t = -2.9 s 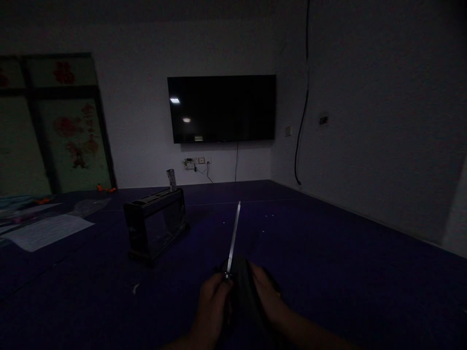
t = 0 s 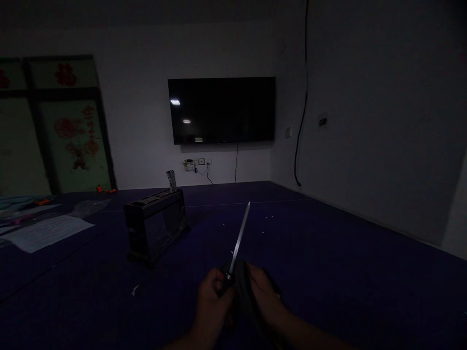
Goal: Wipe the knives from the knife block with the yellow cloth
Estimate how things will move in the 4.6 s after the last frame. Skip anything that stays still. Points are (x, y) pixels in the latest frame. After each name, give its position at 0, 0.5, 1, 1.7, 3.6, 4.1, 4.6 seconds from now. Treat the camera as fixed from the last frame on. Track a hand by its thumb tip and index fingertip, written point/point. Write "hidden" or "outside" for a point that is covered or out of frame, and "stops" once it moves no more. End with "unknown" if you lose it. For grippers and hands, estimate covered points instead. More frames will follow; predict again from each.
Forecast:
black-handled knife: (233, 261) (227, 260) (229, 259) (226, 258) (88, 199) (103, 194) (97, 187)
left hand: (238, 281)/(226, 287) (233, 274)/(223, 283) (235, 276)/(224, 284) (233, 274)/(223, 283) (71, 201)/(79, 205) (80, 196)/(90, 194) (76, 190)/(86, 189)
right hand: (239, 265)/(228, 278) (240, 264)/(229, 276) (241, 263)/(229, 276) (240, 265)/(230, 279) (236, 278)/(239, 298) stops

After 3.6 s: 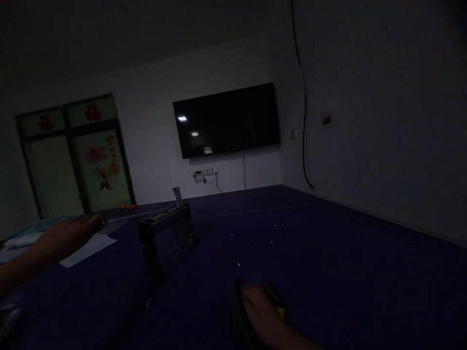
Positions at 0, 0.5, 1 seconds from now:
black-handled knife: (107, 222) (118, 216) (113, 211)
left hand: (94, 225)/(100, 227) (101, 220)/(108, 217) (98, 215)/(106, 213)

